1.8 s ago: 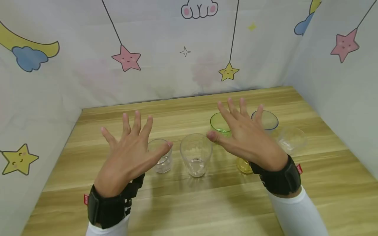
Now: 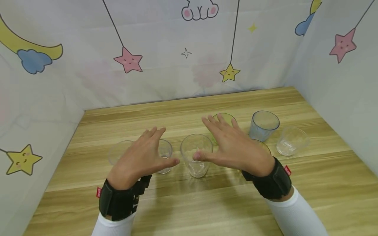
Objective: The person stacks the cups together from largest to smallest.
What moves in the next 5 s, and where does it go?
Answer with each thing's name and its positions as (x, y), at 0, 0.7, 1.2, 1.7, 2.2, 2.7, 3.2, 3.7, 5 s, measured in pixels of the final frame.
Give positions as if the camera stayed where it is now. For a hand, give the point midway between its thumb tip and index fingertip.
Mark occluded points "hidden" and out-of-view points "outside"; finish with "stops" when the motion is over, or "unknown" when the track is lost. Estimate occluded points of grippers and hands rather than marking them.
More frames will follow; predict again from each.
clear plastic cup: (162, 156) (162, 156) (164, 156) (163, 155) (163, 150) (162, 146) (159, 141) (161, 138) (185, 138)
left hand: (168, 143) (165, 149) (164, 150) (163, 147) (164, 142) (163, 139) (159, 130) (159, 126) (178, 129)
right hand: (195, 135) (191, 147) (191, 148) (190, 147) (190, 147) (190, 147) (190, 147) (190, 148) (188, 152)

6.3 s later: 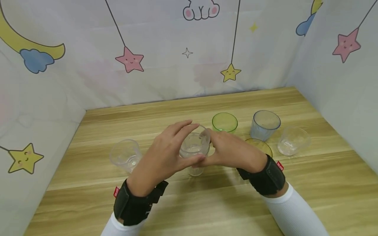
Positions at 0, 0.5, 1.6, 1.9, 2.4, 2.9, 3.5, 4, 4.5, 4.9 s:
left hand: (197, 141) (195, 140) (181, 140) (177, 140) (170, 138) (158, 135) (149, 135) (147, 134) (141, 134) (140, 134)

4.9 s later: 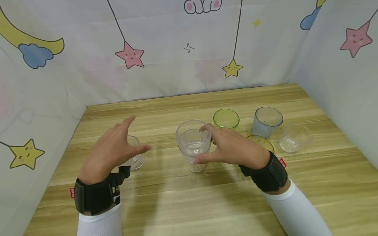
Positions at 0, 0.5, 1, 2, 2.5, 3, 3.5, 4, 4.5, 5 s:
left hand: (141, 131) (140, 132) (139, 135) (137, 139) (137, 141) (136, 142) (136, 142) (137, 141) (138, 140) (140, 137)

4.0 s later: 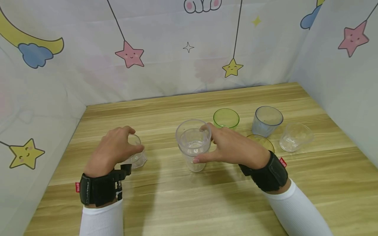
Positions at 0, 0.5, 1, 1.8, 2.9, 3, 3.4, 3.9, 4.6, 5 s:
clear plastic cup: (132, 151) (134, 150) (136, 149) (139, 147) (145, 143) (145, 142) (147, 140) (149, 138) (150, 135) (149, 133)
left hand: (137, 140) (138, 139) (140, 137) (142, 135) (145, 131) (145, 129) (146, 126) (147, 124) (146, 121) (145, 119)

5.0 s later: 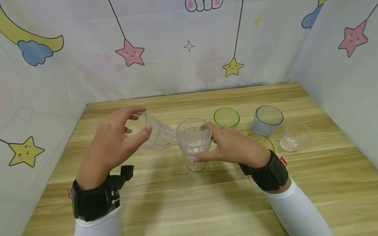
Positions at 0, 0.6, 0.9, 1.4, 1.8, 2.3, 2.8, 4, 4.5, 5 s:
clear plastic cup: (150, 132) (148, 128) (148, 126) (150, 123) (157, 121) (164, 122) (173, 124) (190, 128) stops
left hand: (146, 118) (142, 115) (141, 114) (142, 113) (146, 112) (150, 113) (162, 116) (192, 121) (198, 124) (190, 118)

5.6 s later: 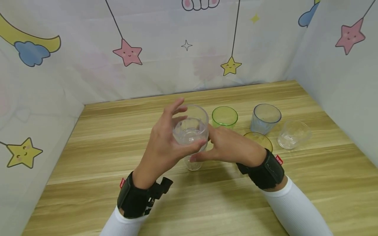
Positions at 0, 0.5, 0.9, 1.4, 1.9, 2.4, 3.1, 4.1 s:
yellow plastic cup: (258, 143) (258, 143) (258, 143) (258, 143) (258, 143) (258, 143) (251, 149) (249, 145)
left hand: (191, 122) (191, 125) (191, 126) (190, 126) (191, 129) (193, 131) (192, 135) (194, 136)
right hand: (188, 141) (195, 141) (207, 141) (218, 142) (225, 140) (233, 141) (239, 141) (237, 137)

